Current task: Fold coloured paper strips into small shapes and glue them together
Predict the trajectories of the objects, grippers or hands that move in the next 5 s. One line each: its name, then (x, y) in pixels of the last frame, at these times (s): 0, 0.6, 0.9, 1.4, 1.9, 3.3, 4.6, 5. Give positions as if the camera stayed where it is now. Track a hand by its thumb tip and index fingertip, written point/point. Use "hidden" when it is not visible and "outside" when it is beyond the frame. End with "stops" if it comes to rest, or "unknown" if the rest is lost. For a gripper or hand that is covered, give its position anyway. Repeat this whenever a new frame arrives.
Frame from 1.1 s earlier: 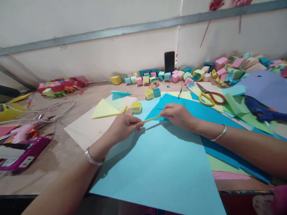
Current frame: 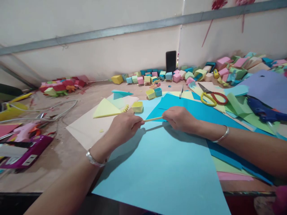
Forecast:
yellow paper strip: (153, 119) (153, 121) (153, 118) (159, 97) (143, 119) (142, 113) (149, 107) (148, 109)
large light blue paper sheet: (158, 165) (158, 165) (158, 165) (165, 162) (164, 151) stops
left hand: (142, 122)/(141, 127) (146, 124)/(145, 126) (143, 121)/(143, 123) (165, 167)/(176, 142) (158, 128)/(159, 134) (157, 131)/(158, 133) (160, 129)/(155, 125) (162, 130)/(159, 130)
right hand: (166, 118)/(165, 121) (162, 120)/(162, 123) (167, 116)/(165, 119) (166, 104)/(164, 109) (158, 129)/(150, 112) (157, 132)/(159, 133) (158, 130)/(158, 130) (158, 130)/(160, 128)

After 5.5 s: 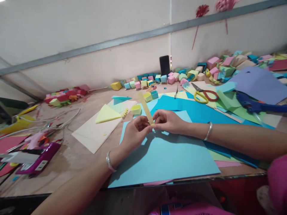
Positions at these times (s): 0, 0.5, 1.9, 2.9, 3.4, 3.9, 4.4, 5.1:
yellow paper strip: (146, 108) (138, 101) (157, 117) (149, 105) (145, 106) (151, 109) (154, 119) (155, 132)
left hand: (158, 126)/(153, 125) (153, 121)/(148, 118) (155, 117)/(154, 115) (154, 122)/(146, 115) (152, 120)/(153, 119) (157, 125)/(152, 122) (156, 126)/(152, 123) (155, 124)/(152, 122)
right hand: (152, 129)/(155, 122) (149, 122)/(151, 119) (154, 117)/(157, 115) (150, 123)/(155, 114) (153, 122)/(153, 116) (155, 124)/(157, 122) (155, 126)/(156, 122) (158, 124)/(155, 123)

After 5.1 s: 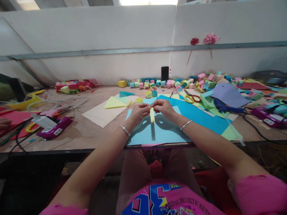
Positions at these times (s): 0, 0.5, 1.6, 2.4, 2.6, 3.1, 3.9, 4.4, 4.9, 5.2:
yellow paper strip: (152, 115) (152, 118) (149, 115) (152, 99) (152, 99) (152, 101) (151, 103) (154, 109) (153, 112) (151, 110)
right hand: (155, 109)/(153, 108) (153, 108)/(154, 109) (152, 108)/(150, 110) (150, 106)/(154, 106) (150, 106)/(154, 106) (150, 107)/(155, 104) (153, 110)/(154, 107) stops

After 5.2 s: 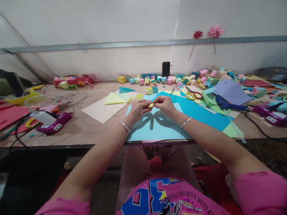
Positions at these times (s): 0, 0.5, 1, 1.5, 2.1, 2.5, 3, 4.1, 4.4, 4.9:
yellow paper strip: (151, 106) (152, 111) (154, 114) (151, 111) (150, 100) (151, 98) (151, 101) (152, 106) (153, 109) (153, 110)

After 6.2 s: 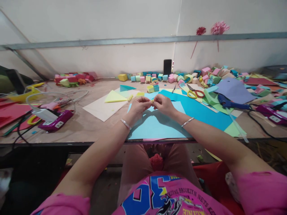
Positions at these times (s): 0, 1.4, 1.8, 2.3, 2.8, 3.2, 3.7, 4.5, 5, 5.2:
yellow paper strip: (152, 102) (153, 101) (154, 102) (153, 102) (153, 104) (153, 102) (154, 102) (155, 102) (146, 97) (149, 95)
left hand: (153, 103)/(148, 102) (155, 103)/(153, 100) (157, 104)/(155, 102) (155, 105)/(151, 102) (154, 106)/(151, 103) (156, 105)/(151, 103) (158, 103)/(153, 103) (155, 102)/(152, 105) (146, 95)/(143, 96) (146, 98)/(143, 95)
right hand: (152, 103)/(155, 103) (152, 103)/(154, 103) (151, 103)/(155, 105) (153, 104)/(155, 103) (155, 105)/(154, 104) (155, 104)/(154, 105) (154, 103)/(156, 106) (154, 103)/(156, 105) (174, 76)/(174, 82) (181, 72)/(181, 79)

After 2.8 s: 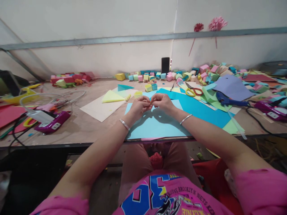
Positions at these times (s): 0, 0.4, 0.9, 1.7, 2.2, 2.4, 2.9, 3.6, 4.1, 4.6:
yellow paper strip: (150, 103) (150, 102) (151, 101) (152, 101) (143, 96) (146, 95) (156, 98) stops
small bright blue paper piece: hidden hidden hidden hidden hidden (164, 94) (163, 94) (157, 99) (140, 87) (151, 106)
left hand: (152, 105)/(149, 102) (154, 104)/(149, 102) (155, 102)/(151, 102) (153, 101)/(150, 104) (143, 95)/(141, 95) (144, 97)/(140, 95) (150, 100)/(150, 100) (151, 99)/(149, 97) (139, 93)/(136, 96) (144, 105)/(143, 99)
right hand: (153, 104)/(152, 103) (153, 103)/(152, 104) (152, 102)/(154, 105) (151, 102)/(153, 104) (172, 74)/(171, 81) (179, 70)/(179, 77) (168, 96)/(170, 95) (163, 94)/(167, 99) (173, 86)/(172, 90) (168, 97)/(171, 96)

